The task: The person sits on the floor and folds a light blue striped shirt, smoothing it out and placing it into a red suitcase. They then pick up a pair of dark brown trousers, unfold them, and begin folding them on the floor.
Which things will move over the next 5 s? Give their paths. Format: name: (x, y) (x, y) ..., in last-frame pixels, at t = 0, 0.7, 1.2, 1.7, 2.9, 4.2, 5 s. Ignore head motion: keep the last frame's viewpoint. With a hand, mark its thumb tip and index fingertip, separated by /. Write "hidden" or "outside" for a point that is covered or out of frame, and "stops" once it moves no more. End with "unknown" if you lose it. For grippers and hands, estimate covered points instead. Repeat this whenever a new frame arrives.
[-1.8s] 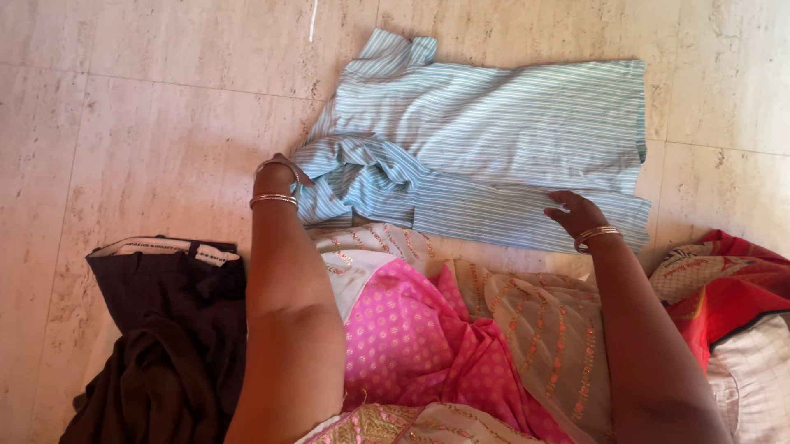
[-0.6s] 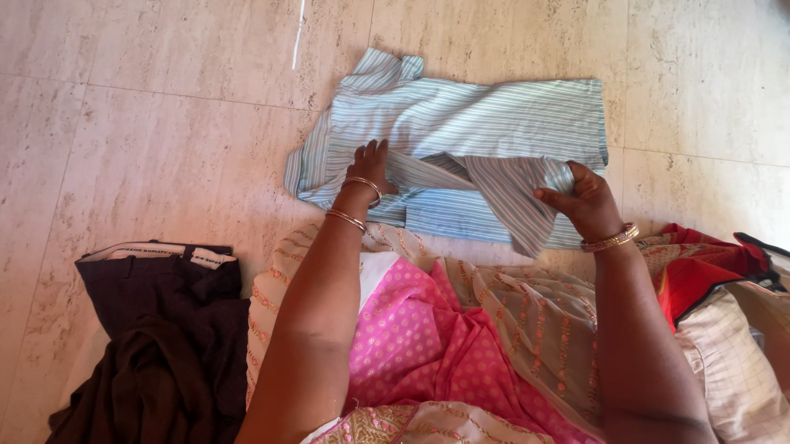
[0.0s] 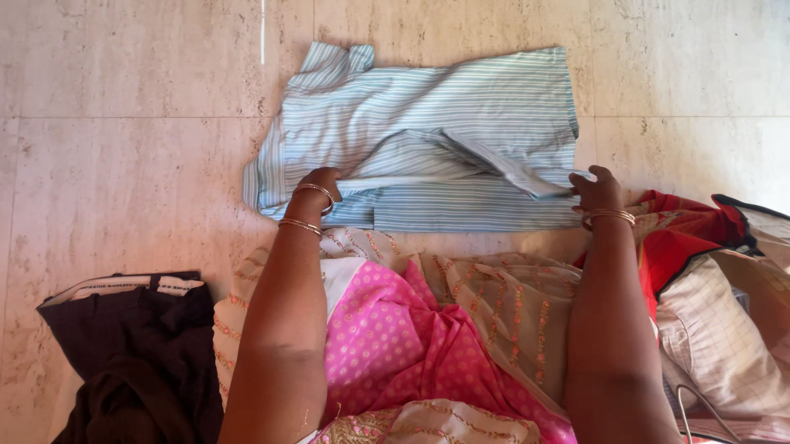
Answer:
light blue striped shirt: (420, 146) (418, 148) (417, 143) (418, 146) (417, 171) (411, 161) (426, 188)
left hand: (335, 193)/(339, 176) (341, 203)/(340, 181) (345, 220)/(339, 195) (359, 225)/(333, 215) (392, 223)/(375, 218) (382, 114)/(389, 100) (315, 140)/(305, 137)
right hand: (571, 171)/(582, 163) (518, 180)/(514, 165) (599, 159)/(600, 155) (565, 185)/(578, 182) (521, 211)/(526, 207) (492, 162)/(497, 142) (568, 143)/(566, 143)

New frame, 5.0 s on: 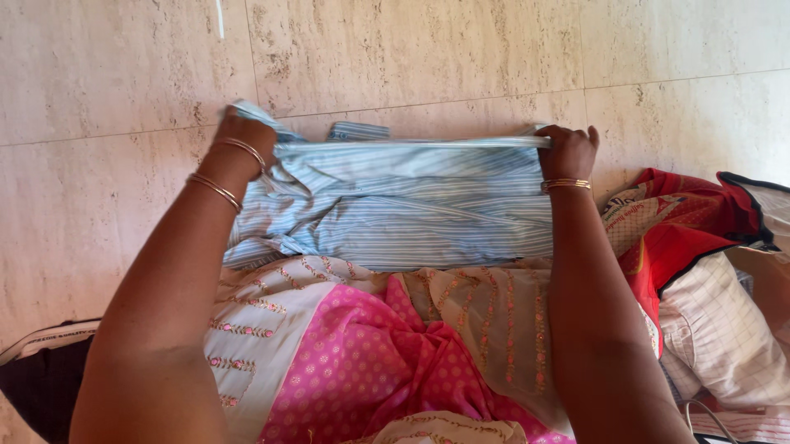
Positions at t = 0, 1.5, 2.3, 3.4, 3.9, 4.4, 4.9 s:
light blue striped shirt: (395, 197) (376, 187) (405, 182) (399, 191) (409, 181) (406, 183) (405, 187)
left hand: (271, 156)/(260, 153) (313, 216)/(315, 199) (218, 175)/(209, 180) (306, 194)/(304, 186) (283, 187)/(279, 180) (277, 184)/(277, 178) (270, 189)/(273, 184)
right hand: (539, 138)/(537, 137) (446, 192)/(469, 157) (470, 165)/(491, 129) (537, 185)/(517, 136) (558, 159)/(565, 146) (496, 164)/(506, 166) (611, 140)/(610, 140)

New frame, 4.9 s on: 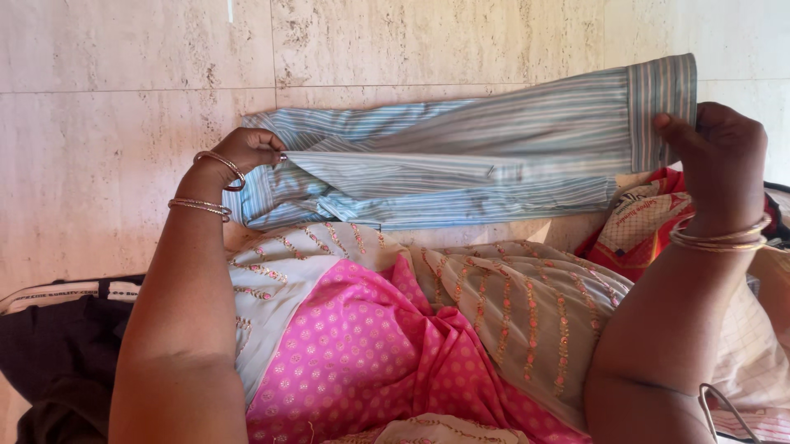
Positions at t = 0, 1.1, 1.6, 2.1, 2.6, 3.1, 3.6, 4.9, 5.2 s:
light blue striped shirt: (426, 166) (420, 162) (421, 161) (416, 161) (416, 159) (415, 160) (385, 162) (465, 153) (442, 159)
left hand: (280, 162)/(283, 156) (320, 145)/(311, 139) (332, 203)/(323, 184) (354, 233)/(369, 180) (352, 233)/(369, 178) (354, 229)/(372, 178) (355, 229)/(373, 176) (390, 235)/(395, 196) (427, 285)/(431, 246)
right hand: (662, 127)/(660, 127) (610, 136)/(603, 126) (599, 140)/(609, 123) (543, 154)/(566, 135) (562, 156)/(591, 152) (554, 147)/(580, 123) (513, 142)/(516, 131) (573, 149)/(596, 131) (529, 158)/(539, 130)

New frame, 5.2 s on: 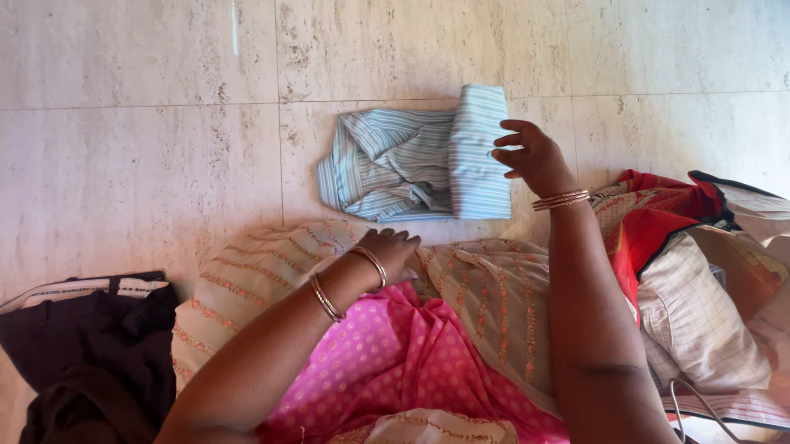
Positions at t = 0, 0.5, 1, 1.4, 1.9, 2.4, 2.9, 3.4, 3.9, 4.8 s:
light blue striped shirt: (422, 160) (421, 161) (430, 160) (437, 166) (454, 172) (439, 175) (445, 173) (456, 164) (436, 174) (426, 163)
left hand: (412, 279)/(415, 242) (415, 265)/(409, 245) (425, 259)/(421, 238) (425, 258)/(422, 234) (424, 256)/(417, 235) (419, 250)/(413, 236) (411, 254)/(405, 220) (413, 253)/(404, 228) (401, 233)/(395, 221) (376, 152)/(346, 139)
right hand: (501, 155)/(509, 131) (451, 156)/(474, 125) (474, 147)/(497, 122) (490, 183)/(501, 176) (436, 214)/(458, 173) (418, 173)/(437, 137) (460, 170)/(482, 166) (462, 188)/(474, 167) (446, 220)/(435, 205) (464, 162)/(490, 152)

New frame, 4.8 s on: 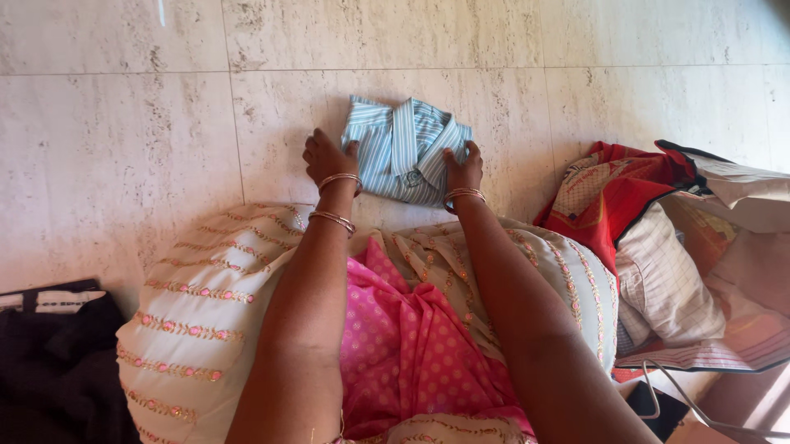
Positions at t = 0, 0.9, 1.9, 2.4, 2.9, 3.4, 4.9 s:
light blue striped shirt: (405, 152) (388, 164) (396, 176) (597, 186) (651, 243) (643, 232) hidden
left hand: (356, 140)/(324, 125) (402, 166)/(379, 133) (377, 187)/(364, 184) (576, 265)/(572, 207) (601, 345)/(620, 292) (560, 335)/(583, 292) outside
right hand: (447, 150)/(472, 140) (404, 160)/(425, 131) (430, 189)/(440, 178) (651, 242)/(674, 229) (678, 273)/(731, 279) (598, 234)/(629, 217) (255, 435)/(196, 382)

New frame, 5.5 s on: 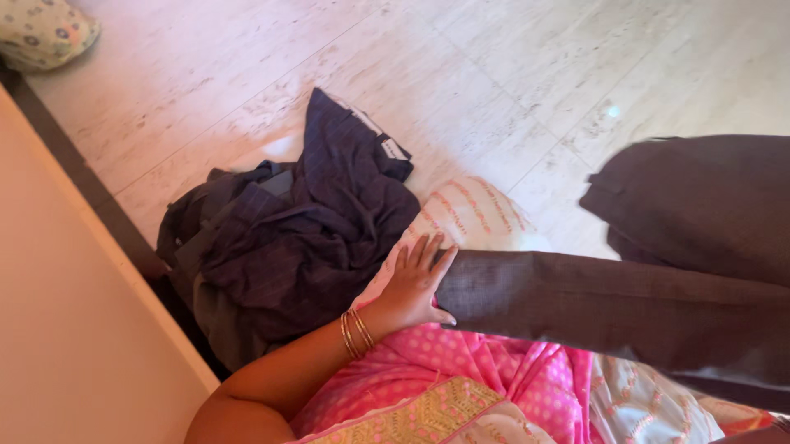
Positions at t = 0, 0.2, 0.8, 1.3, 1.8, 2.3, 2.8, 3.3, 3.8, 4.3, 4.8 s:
dark brown trousers: (667, 271) (700, 343) (684, 328) (652, 203) (649, 205) (695, 215) (677, 260) (691, 286) (733, 245) (638, 235) (628, 175)
left hand: (454, 321)/(455, 245) (484, 292)/(483, 257) (595, 327)/(587, 306) (598, 318)/(586, 301) (590, 281)/(581, 271) (603, 294)/(609, 263) (579, 308)/(584, 283) (577, 229)/(590, 224) (591, 56)/(594, 52) (628, 130)/(623, 129) (585, 156)/(579, 113)
right hand: (506, 271)/(523, 228) (560, 267)/(566, 233) (678, 285)/(644, 272) (678, 307)/(642, 304) (570, 320)/(607, 274) (607, 297)/(607, 281) outside/(787, 429) outside outside outside (704, 327)/(722, 323)

